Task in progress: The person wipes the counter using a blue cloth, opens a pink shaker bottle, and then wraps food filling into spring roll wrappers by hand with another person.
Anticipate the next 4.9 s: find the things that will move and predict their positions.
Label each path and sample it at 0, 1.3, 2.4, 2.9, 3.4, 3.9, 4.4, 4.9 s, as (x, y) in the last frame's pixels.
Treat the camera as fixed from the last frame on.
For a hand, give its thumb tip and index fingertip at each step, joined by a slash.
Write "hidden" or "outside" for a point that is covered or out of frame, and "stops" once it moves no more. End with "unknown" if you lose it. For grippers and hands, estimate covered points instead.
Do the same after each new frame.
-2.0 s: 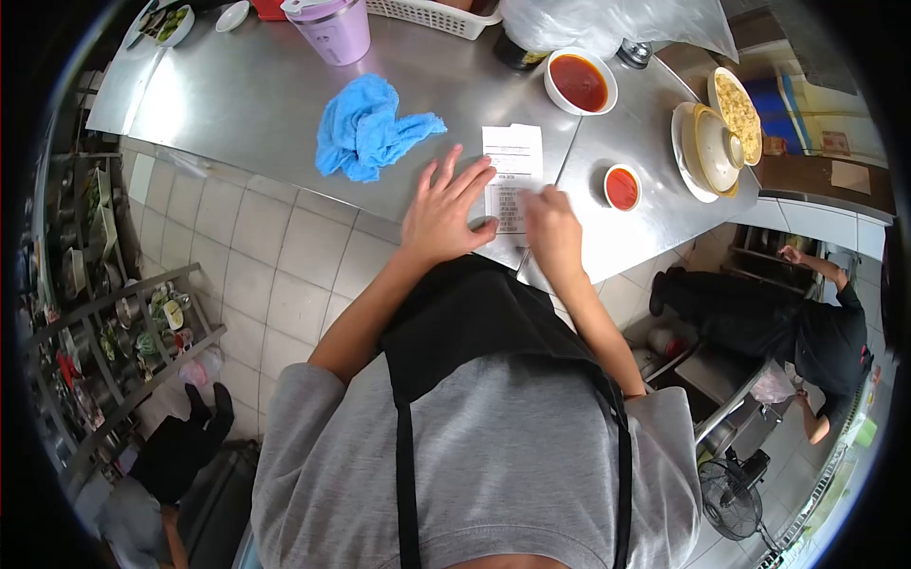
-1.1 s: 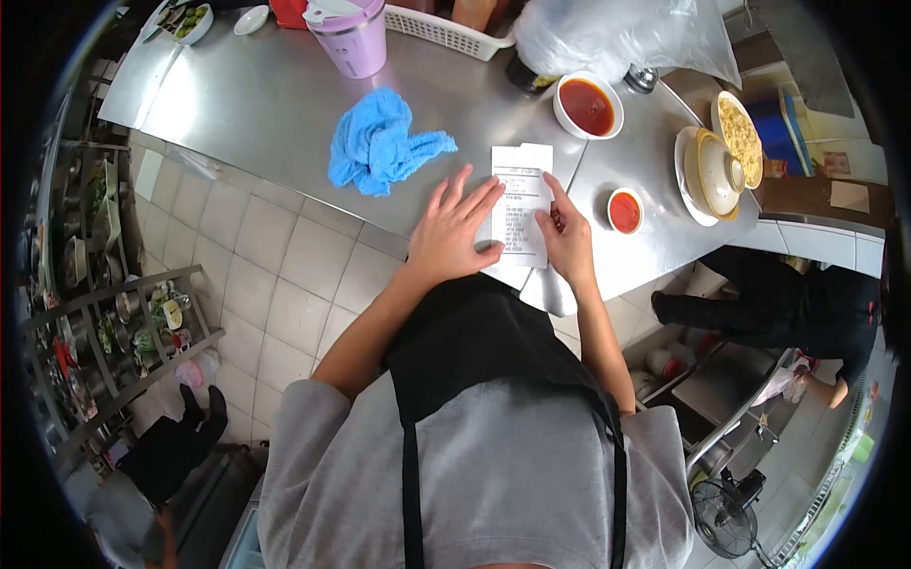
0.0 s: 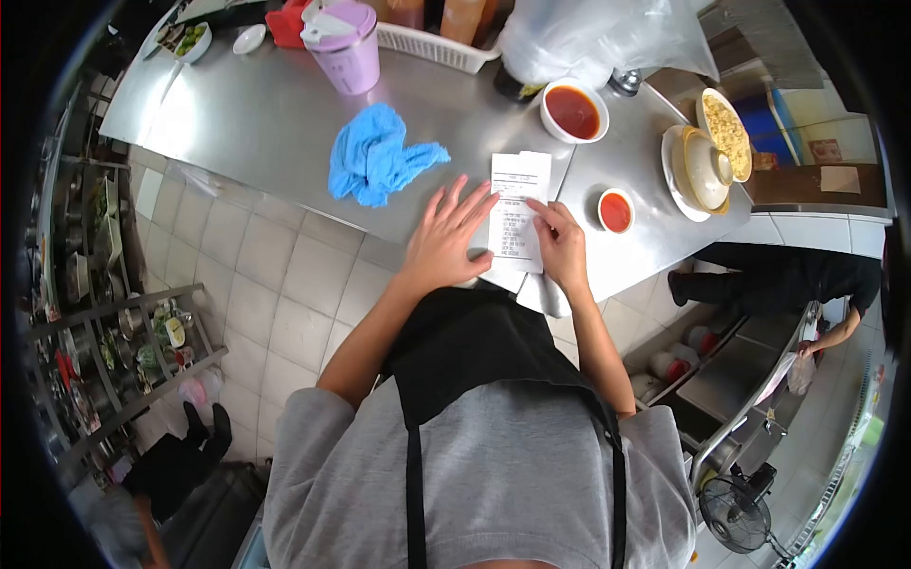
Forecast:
blue cloth: (377, 155) (377, 155) (377, 155) (377, 155) (377, 155) (377, 155) (382, 152) (396, 150)
small white cup of red sauce: (615, 211) (615, 211) (635, 147) stops
small white sauce dish: (249, 40) (249, 40) (244, 30) (244, 56) (429, 150) (450, 209) (470, 184) (486, 174)
left hand: (487, 254)/(497, 195) (435, 236)/(432, 207) (241, 30)/(234, 21) (238, 48)/(227, 49) (399, 167)/(429, 127) (450, 200)/(449, 184) (390, 164)/(394, 149) (426, 164)/(426, 142)

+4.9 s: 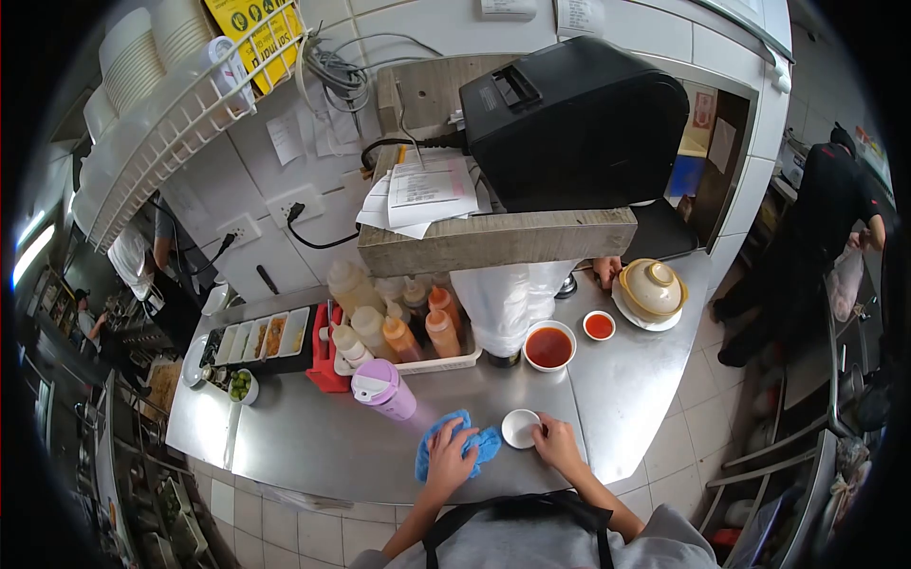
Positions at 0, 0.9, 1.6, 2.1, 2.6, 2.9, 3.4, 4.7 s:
small white sauce dish: (521, 428) (549, 438) (581, 418) (582, 414) (584, 414) stops
left hand: (481, 446)/(473, 433) (460, 445)/(456, 435) (467, 433)/(463, 430) (475, 445)/(472, 432) (473, 438)/(470, 435) stops
right hand: (533, 426)/(535, 419) (558, 429)/(560, 425) (592, 406)/(596, 409) (605, 397)/(606, 399) (603, 409)/(603, 405) stops

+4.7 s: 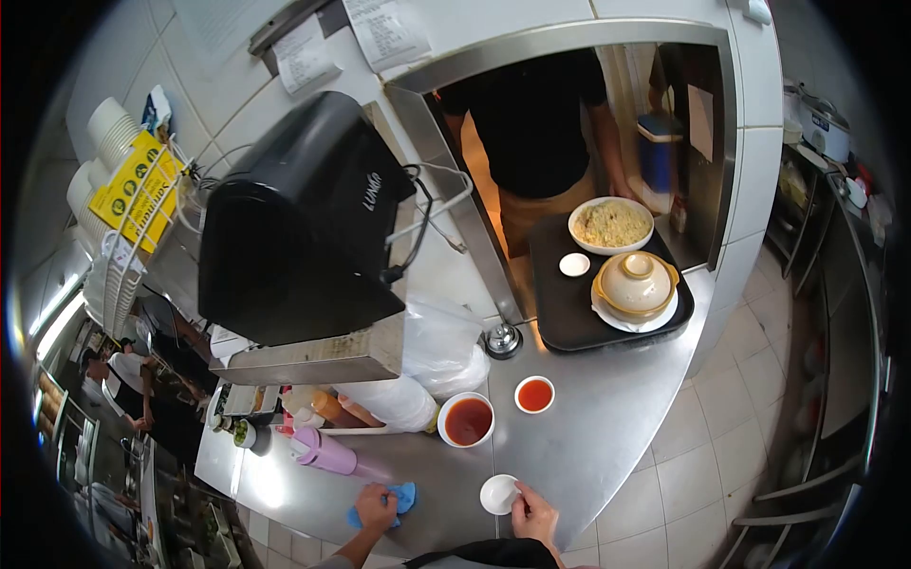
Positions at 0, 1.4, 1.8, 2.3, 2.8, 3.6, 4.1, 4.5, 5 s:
small white sauce dish: (500, 494) (502, 488) (502, 488) (502, 488) (501, 488) (522, 467) stops
orange-capped sauce squeeze bottle: (330, 407) (330, 407) (330, 407) (330, 407) (314, 402) (539, 512) (531, 496) (526, 501) (512, 514)
left hand: (392, 495)/(386, 496) (275, 461)/(265, 451) (286, 366)/(256, 352) (309, 407)/(300, 393) (317, 406)/(300, 383) (368, 526)/(360, 488) (366, 526)/(360, 491) (370, 526)/(364, 492) (400, 539)/(405, 509)
right hand: (518, 498)/(518, 486) (537, 491)/(535, 483) (548, 519)/(555, 505) (518, 518)/(529, 504) (486, 509)/(489, 495) (523, 540)/(545, 510) (534, 514)/(539, 498) (529, 513)/(534, 504) (486, 538)/(512, 507)

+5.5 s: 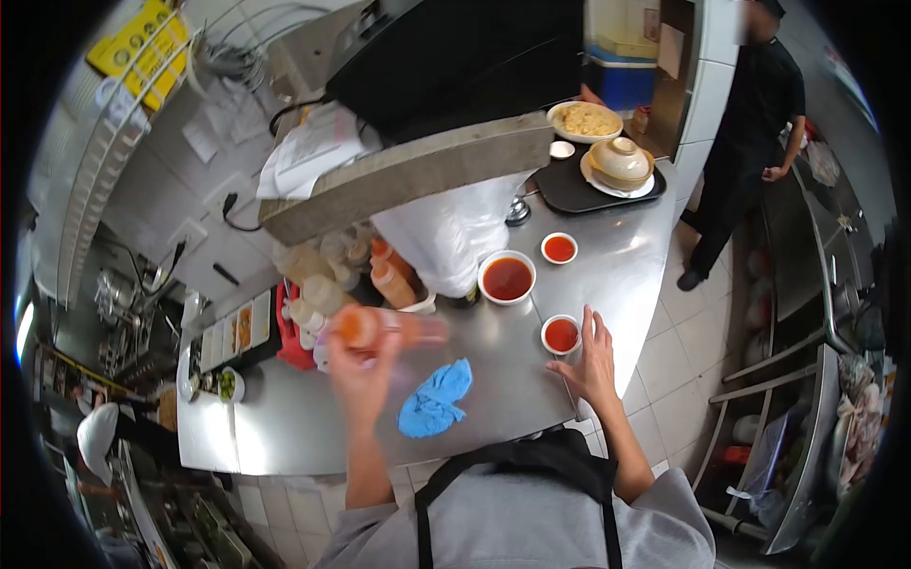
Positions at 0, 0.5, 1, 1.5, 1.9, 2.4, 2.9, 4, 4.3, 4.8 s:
blue cloth: (436, 398) (436, 398) (436, 398) (436, 398) (448, 392) (497, 383) (531, 384) (287, 379) (246, 464) (219, 484)
orange-capped sauce squeeze bottle: (382, 330) (345, 291) (361, 294) (366, 287) stops
left hand: (391, 335)/(355, 308) (353, 280)/(314, 269) (371, 294)/(340, 276) (418, 351)/(419, 340) (452, 397)/(446, 376) (478, 362)/(483, 352) (476, 374)/(475, 355) (272, 538)/(266, 531) (252, 499)/(246, 490) (223, 490)/(217, 481)
right hand: (555, 364)/(592, 307) (570, 323)/(609, 288) (584, 325)/(607, 300) (589, 322)/(605, 303) (591, 322)/(601, 304) (588, 332)/(586, 326) (527, 405)/(526, 383) (282, 392)/(276, 375) (246, 461)/(237, 453) (209, 483)/(207, 485)

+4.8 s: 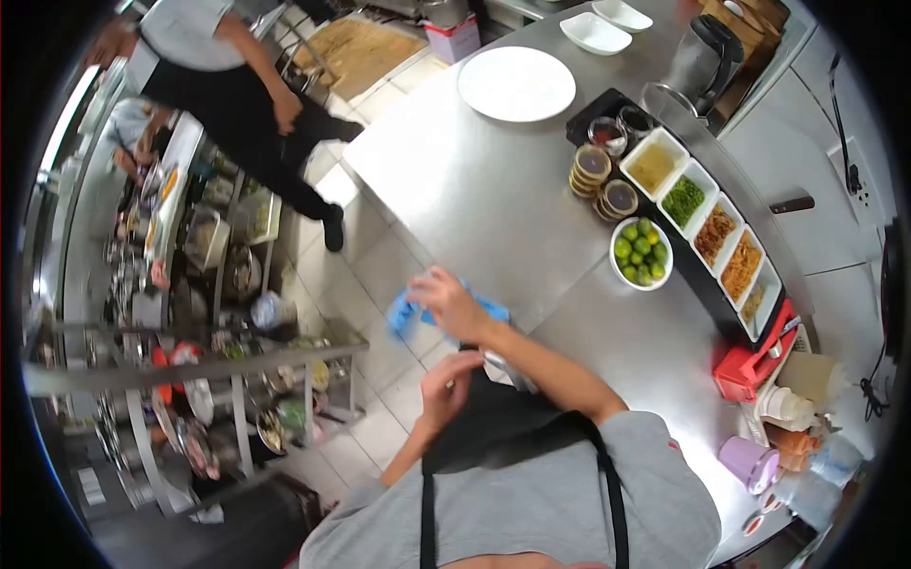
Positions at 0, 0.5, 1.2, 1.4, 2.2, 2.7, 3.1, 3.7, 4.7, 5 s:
blue cloth: (434, 309) (398, 129) (485, 219) (548, 309) (686, 471) stops
clear and pink plastic bag: hidden hidden hidden hidden hidden hidden hidden (679, 477) outside outside
left hand: (463, 365)/(474, 354) (376, 256)/(383, 245) (469, 362)/(476, 349) (495, 381)/(498, 369) (476, 335)/(470, 316) (615, 525)/(624, 517) (686, 568)/(704, 568) (681, 554)/(709, 557) outside outside
right hand: (427, 306)/(412, 298) (381, 137)/(387, 114) (466, 261)/(472, 228) (532, 352)/(539, 321) (670, 491)/(694, 488) (641, 560)/(654, 562) (656, 546)/(660, 544) (665, 497)/(664, 496) outside outside

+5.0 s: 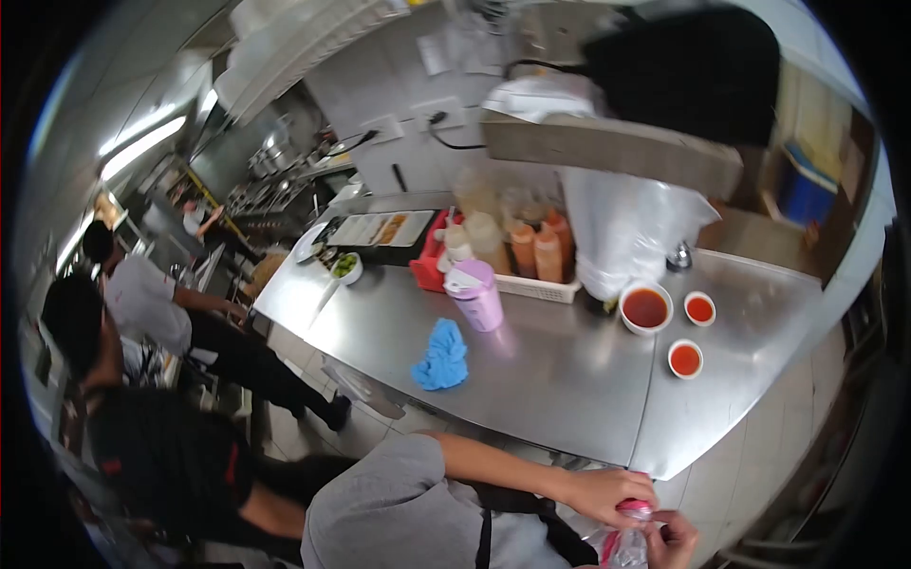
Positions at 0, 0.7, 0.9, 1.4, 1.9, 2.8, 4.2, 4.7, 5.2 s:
clear and pink plastic bag: (623, 532) (359, 411) (327, 407) (234, 397) (241, 358) (284, 379) (280, 284) (299, 310) (275, 300)
white foam food container: hidden (417, 397) (375, 389) hidden hidden hidden (272, 292) (277, 312) (289, 238)
left hand: (627, 528)/(651, 508) (338, 445)/(345, 419) (289, 426)/(292, 417) (241, 386)/(246, 394) (222, 354)/(230, 355) (293, 340)/(301, 341) (274, 269)/(276, 273) (299, 295)/(302, 299) (261, 263)/(274, 248)
right hand: (646, 525)/(647, 519) (330, 444)/(329, 409) (283, 427)/(288, 407) (250, 368)/(255, 370) (266, 351)/(267, 353) (309, 420)/(310, 423) (279, 298)/(279, 273) (275, 327)/(283, 304) (275, 210)/(311, 192)

